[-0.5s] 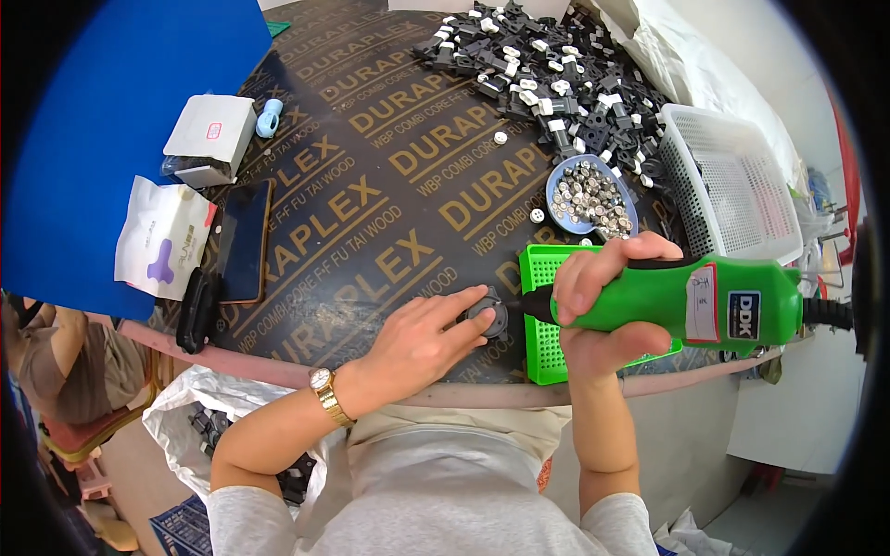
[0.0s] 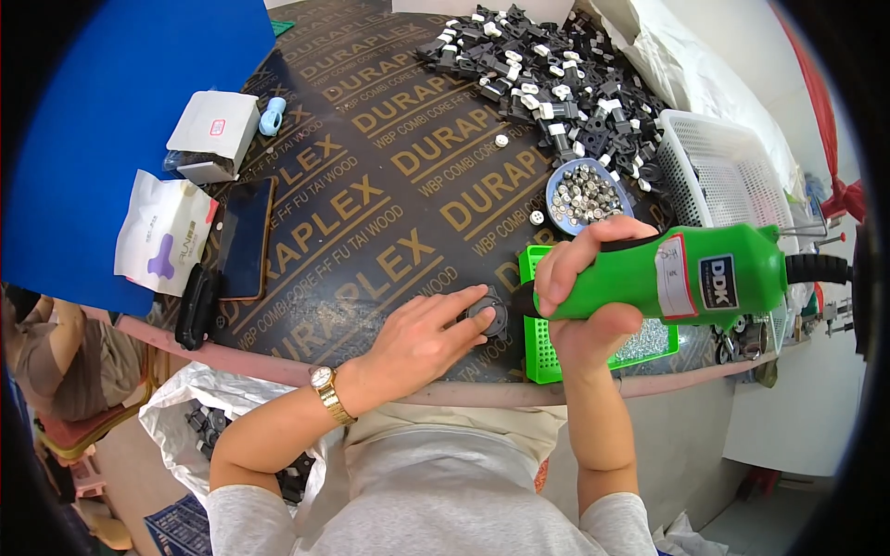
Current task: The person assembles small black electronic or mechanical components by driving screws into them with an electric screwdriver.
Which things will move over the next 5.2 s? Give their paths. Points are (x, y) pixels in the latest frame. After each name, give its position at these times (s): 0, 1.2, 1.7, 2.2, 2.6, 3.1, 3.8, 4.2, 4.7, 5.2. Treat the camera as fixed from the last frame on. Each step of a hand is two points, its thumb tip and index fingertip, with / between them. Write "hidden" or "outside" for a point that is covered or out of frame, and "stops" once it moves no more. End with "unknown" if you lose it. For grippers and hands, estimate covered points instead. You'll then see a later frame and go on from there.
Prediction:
green electric screwdriver: (654, 278) (719, 268) (714, 287) (707, 275) (730, 276) (637, 235) (672, 249) (682, 272) (651, 237) (532, 173)
round black component with white tab: (487, 317) (478, 304) (476, 295) (478, 294) (485, 295) (488, 294) (481, 295) (485, 295) (483, 296) (471, 314)
left hand: (477, 343)/(490, 316) (463, 338)/(483, 305) (463, 320)/(480, 288) (478, 318)/(480, 294) (480, 319)/(486, 295) (483, 322)/(488, 292) (488, 311)/(486, 290) (487, 316)/(474, 304) (487, 322)/(482, 269) (480, 319)/(476, 276)
right hand: (638, 330)/(593, 216) (698, 265)/(692, 226) (697, 290)/(694, 247) (681, 281)/(679, 235) (706, 282)/(691, 218) (557, 268)/(566, 180) (652, 297)/(595, 191) (663, 330)/(606, 205) (563, 273)/(580, 189) (438, 208)/(500, 184)

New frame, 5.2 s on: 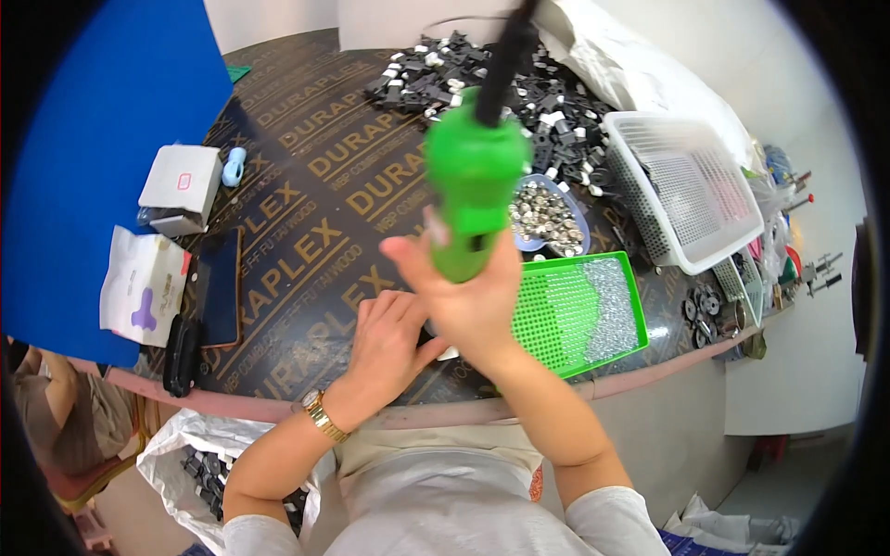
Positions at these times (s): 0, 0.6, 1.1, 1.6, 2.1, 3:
green electric screwdriver: (470, 202) (566, 203) (668, 256) (653, 251) (637, 265) (462, 210)
round black component with white tab: (438, 338) (444, 324) (431, 320) (423, 319) (435, 331) (422, 339)
left hand: (448, 342)/(438, 302) (454, 341)/(447, 301) (423, 339)/(440, 305) (425, 334)/(433, 300) (451, 351)/(437, 315) (444, 352)/(440, 305)
right hand: (386, 246)/(442, 215) (488, 248)/(500, 186) (649, 269)/(632, 224) (618, 263)/(614, 226) (605, 310)/(561, 219) (386, 271)/(435, 218)

